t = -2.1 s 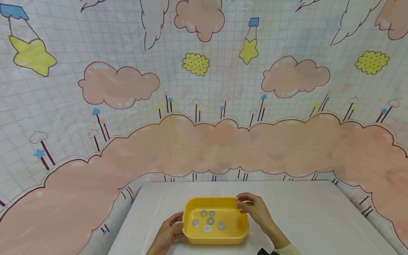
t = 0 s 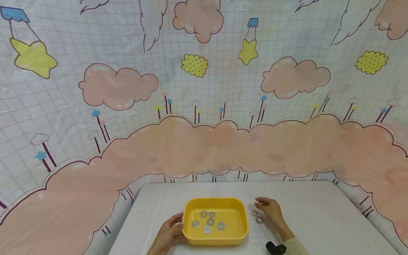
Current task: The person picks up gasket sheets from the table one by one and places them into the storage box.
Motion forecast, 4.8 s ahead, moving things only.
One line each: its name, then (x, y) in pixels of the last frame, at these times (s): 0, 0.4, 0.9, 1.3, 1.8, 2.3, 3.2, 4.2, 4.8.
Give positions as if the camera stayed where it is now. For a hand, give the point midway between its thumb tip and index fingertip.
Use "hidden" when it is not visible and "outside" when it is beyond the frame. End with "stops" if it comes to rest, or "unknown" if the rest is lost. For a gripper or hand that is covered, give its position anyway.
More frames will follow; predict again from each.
silver metal washer: (251, 208) (251, 208) (251, 208) (252, 206) (255, 206) (257, 205) (259, 201) (248, 202) (237, 204)
right hand: (251, 201) (250, 204) (248, 204) (248, 205) (250, 204) (254, 202) (255, 199) (244, 198) (234, 200)

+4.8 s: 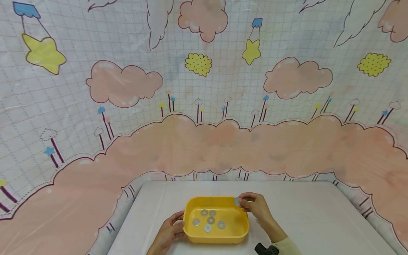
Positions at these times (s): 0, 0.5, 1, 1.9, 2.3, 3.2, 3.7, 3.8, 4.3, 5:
silver metal washer: (238, 202) (230, 200) (224, 205) (219, 213) stops
right hand: (234, 198) (227, 198) (221, 203) (219, 205) (221, 202) (237, 200) (247, 200) (249, 201) (255, 206) (258, 211)

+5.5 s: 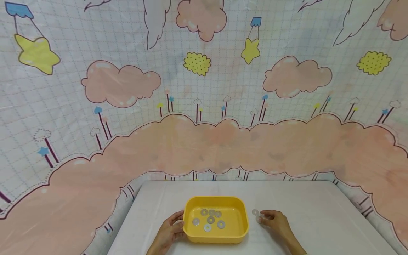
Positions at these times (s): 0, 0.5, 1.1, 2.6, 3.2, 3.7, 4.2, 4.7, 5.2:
silver metal washer: (259, 220) (259, 219) (260, 219) (257, 207) (250, 201) (238, 200) (224, 201) (215, 208) (204, 215)
right hand: (255, 216) (255, 218) (257, 219) (255, 205) (248, 198) (236, 197) (222, 198) (213, 206) (202, 213)

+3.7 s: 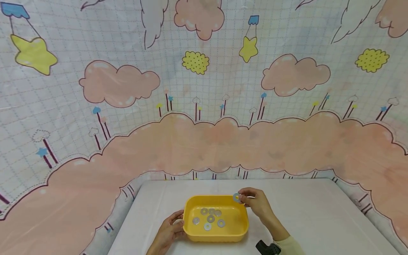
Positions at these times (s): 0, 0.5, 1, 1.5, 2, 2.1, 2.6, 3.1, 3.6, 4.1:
silver metal washer: (237, 198) (224, 200) (214, 206) (204, 213) (200, 220) (200, 221) (197, 224) stops
right hand: (235, 195) (221, 196) (212, 204) (202, 211) (199, 217) (198, 218) (200, 214) (207, 209) (220, 205) (232, 204)

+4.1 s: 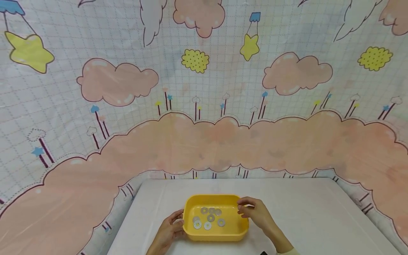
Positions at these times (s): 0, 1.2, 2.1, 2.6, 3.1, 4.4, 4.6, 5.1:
silver metal washer: (255, 209) (255, 209) (255, 209) (255, 210) (256, 210) (259, 204) (257, 202) (251, 201)
right hand: (233, 204) (253, 204) (252, 206) (251, 208) (252, 210) (255, 201) (254, 199) (248, 198)

